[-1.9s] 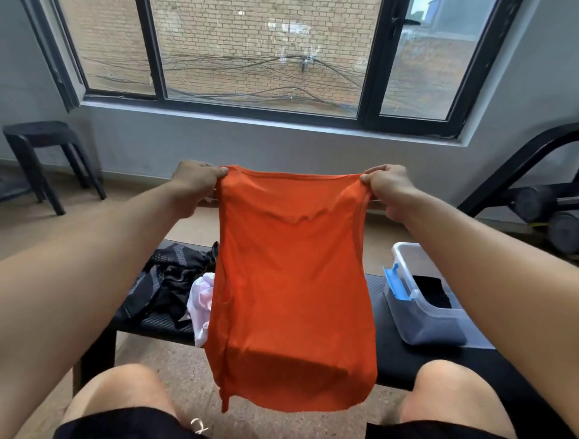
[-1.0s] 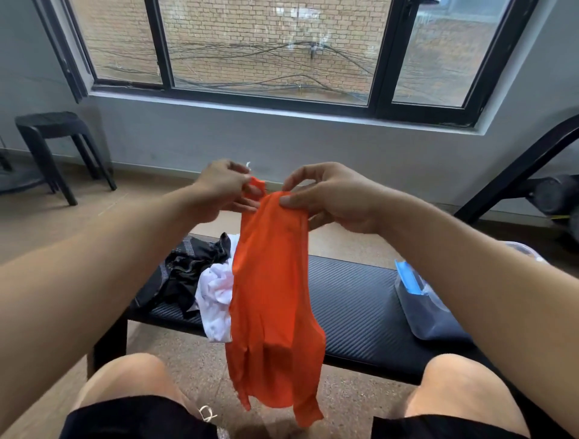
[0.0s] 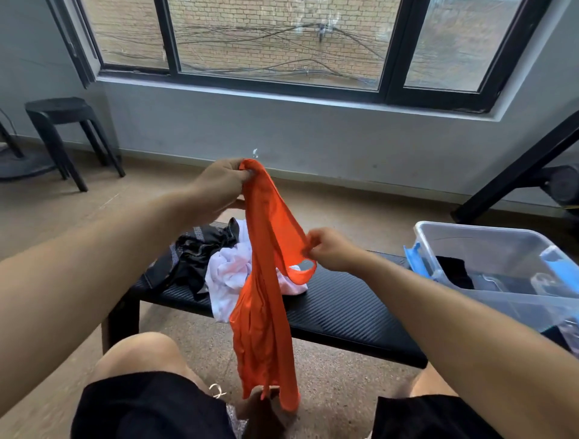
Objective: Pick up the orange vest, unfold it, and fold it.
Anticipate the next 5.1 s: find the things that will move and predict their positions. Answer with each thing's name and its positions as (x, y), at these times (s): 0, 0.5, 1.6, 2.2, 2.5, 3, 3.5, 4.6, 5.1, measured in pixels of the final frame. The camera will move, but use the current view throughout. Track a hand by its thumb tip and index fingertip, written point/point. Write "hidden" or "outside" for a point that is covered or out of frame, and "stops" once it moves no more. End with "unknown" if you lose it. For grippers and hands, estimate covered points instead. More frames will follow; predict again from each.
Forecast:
orange vest: (266, 285) (276, 256) (321, 256) (319, 253) (317, 293) (315, 305) (314, 306) (313, 288) (317, 291)
left hand: (254, 172)/(264, 177) (214, 163)/(223, 170) (256, 139)/(257, 147) (280, 157)/(281, 133) (277, 232)/(276, 235) (271, 261)/(267, 246) (266, 232)/(262, 231) (273, 316)/(284, 294) (288, 274)/(278, 277)
right hand: (307, 255)/(303, 253) (335, 177)/(333, 217) (387, 167)/(391, 162) (382, 147)/(380, 141) (360, 251)/(352, 249) (342, 292)/(343, 284) (359, 253)/(358, 253) (363, 331)/(350, 310) (371, 284)/(359, 285)

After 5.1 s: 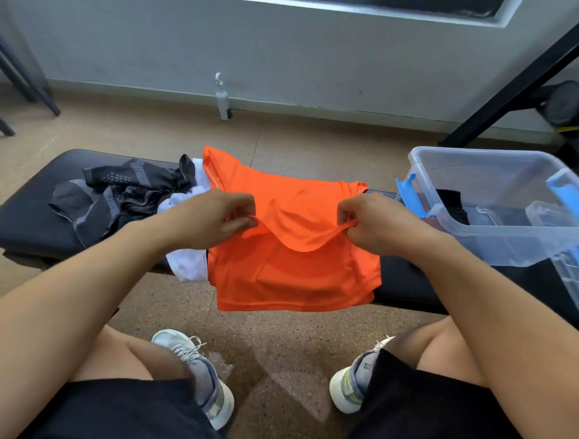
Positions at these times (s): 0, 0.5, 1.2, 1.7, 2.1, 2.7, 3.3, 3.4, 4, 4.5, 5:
orange vest: (292, 240) (290, 239) (297, 245) (283, 240) (262, 245) (249, 222) (245, 236) (245, 234) (297, 240) (283, 241) (284, 239)
white vest: (187, 258) (187, 258) (187, 258) (187, 258) (187, 258) (187, 258) (187, 258) (187, 258) (210, 225) (204, 228) (176, 199)
left hand: (256, 222)/(244, 226) (246, 293)/(230, 286) (297, 236)/(298, 208) (286, 165)/(288, 172) (268, 176)/(263, 175) (221, 147)/(221, 144) (222, 165)/(215, 141) (206, 157)/(198, 135) (245, 199)/(238, 167) (220, 202)/(214, 197) (272, 208)/(280, 191)
right hand: (357, 227)/(343, 230) (363, 300)/(359, 303) (338, 206)/(355, 205) (295, 205)/(293, 174) (262, 234)/(275, 192) (227, 266)/(230, 238) (265, 205)/(284, 206) (261, 208)/(275, 214) (319, 206)/(330, 181) (269, 247)/(281, 200) (285, 254)/(289, 198)

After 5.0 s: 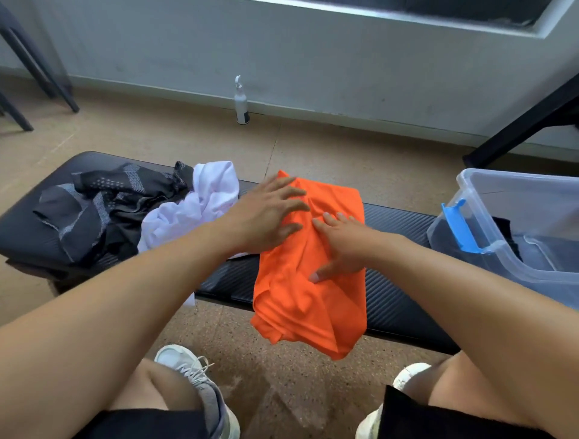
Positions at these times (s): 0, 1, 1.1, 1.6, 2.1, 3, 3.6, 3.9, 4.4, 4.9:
orange vest: (309, 262) (306, 264) (306, 262) (306, 263) (305, 265) (311, 265) (318, 251) (322, 244) (322, 245) (332, 236)
left hand: (299, 228)/(307, 208) (281, 180)/(277, 179) (283, 166)/(280, 172) (280, 183)/(277, 163) (283, 186)/(272, 172) (293, 270)/(303, 240) (321, 277)/(329, 258) (297, 269)/(305, 227) (318, 247)/(304, 217) (321, 248)/(322, 210)
right hand: (310, 280)/(315, 215) (326, 218)/(330, 199) (327, 217)/(333, 198) (326, 221)/(335, 201) (291, 253)/(300, 233) (349, 336)/(308, 295) (348, 234)/(337, 241) (351, 220)/(338, 227) (335, 220)/(338, 220) (350, 207)/(346, 198)

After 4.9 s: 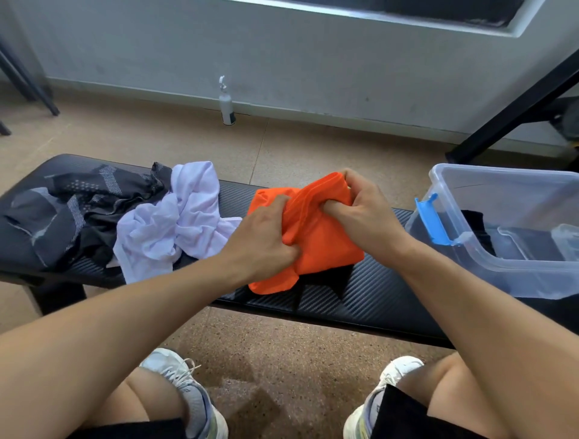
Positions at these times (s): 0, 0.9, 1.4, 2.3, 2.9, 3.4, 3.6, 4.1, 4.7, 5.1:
orange vest: (308, 233) (301, 241) (295, 241) (303, 243) (293, 231) (303, 255) (305, 253) (302, 258) (311, 280) (304, 257)
left hand: (298, 245)/(298, 207) (267, 191)/(271, 176) (282, 206)/(287, 192) (294, 220)/(293, 191) (320, 262)/(312, 255) (299, 230)/(291, 228) (282, 255)/(279, 227) (282, 236)/(272, 236) (288, 271)/(283, 247) (284, 229)/(286, 207)
right hand: (324, 203)/(319, 194) (342, 206)/(350, 184) (308, 220)/(314, 198) (331, 213)/(338, 204) (327, 216)/(318, 206) (320, 238)/(332, 243) (321, 234)/(336, 238) (306, 244)/(305, 233) (313, 276)/(301, 242) (296, 239)/(287, 218)

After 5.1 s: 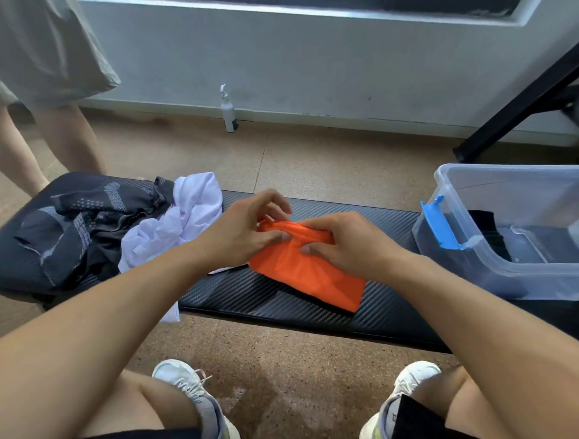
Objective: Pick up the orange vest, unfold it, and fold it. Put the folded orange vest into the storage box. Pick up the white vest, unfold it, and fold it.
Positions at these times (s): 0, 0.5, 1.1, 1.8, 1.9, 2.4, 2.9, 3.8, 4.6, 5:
orange vest: (308, 267) (417, 155) (530, 223) (525, 251) (520, 252) (520, 245) (514, 230) stops
white vest: (172, 222) (172, 222) (172, 222) (172, 222) (172, 222) (172, 222) (172, 222) (236, 244) (252, 236) (250, 234)
left hand: (287, 238)/(288, 215) (382, 172)/(363, 114) (512, 190)/(481, 153) (490, 199)/(483, 154) (488, 200)/(482, 155) (486, 178)/(473, 148) (294, 201)/(280, 179) (261, 218)/(260, 198) (255, 196)/(252, 201) (271, 214)/(264, 215)
right hand: (300, 248)/(289, 226) (462, 133)/(466, 102) (566, 205)/(567, 212) (539, 241)/(544, 211) (540, 261)/(540, 226) (520, 248)/(526, 230) (365, 152)/(353, 142) (280, 223)/(260, 199) (275, 220)/(274, 204) (284, 187)/(298, 203)

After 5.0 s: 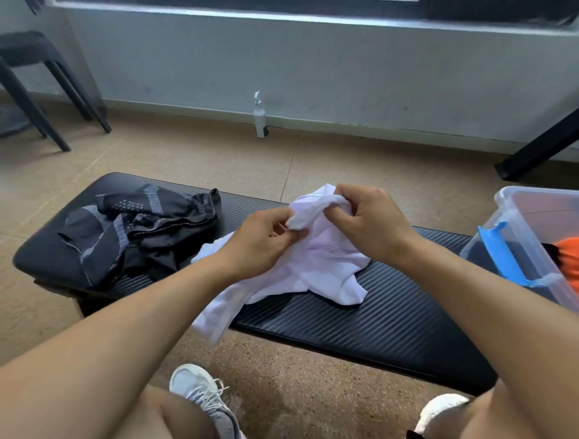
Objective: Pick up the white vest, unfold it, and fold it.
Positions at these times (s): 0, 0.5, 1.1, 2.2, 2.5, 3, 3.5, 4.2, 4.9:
white vest: (299, 258) (315, 261) (314, 243) (325, 259) (321, 265) (331, 245) (326, 246) (297, 358) (290, 300)
left hand: (310, 230)/(301, 231) (320, 205)/(314, 216) (229, 185)/(234, 203) (296, 253)/(295, 241) (297, 211)/(295, 234) (293, 249)/(282, 242) (259, 256)/(228, 266) (255, 289)/(242, 270) (264, 193)/(234, 193)
right hand: (325, 203)/(340, 221) (330, 227)/(321, 228) (382, 179)/(385, 189) (334, 199)/(341, 216) (320, 236)/(333, 253) (363, 180)/(363, 182) (371, 172)/(374, 170) (324, 304)/(317, 302) (323, 218)/(318, 216)

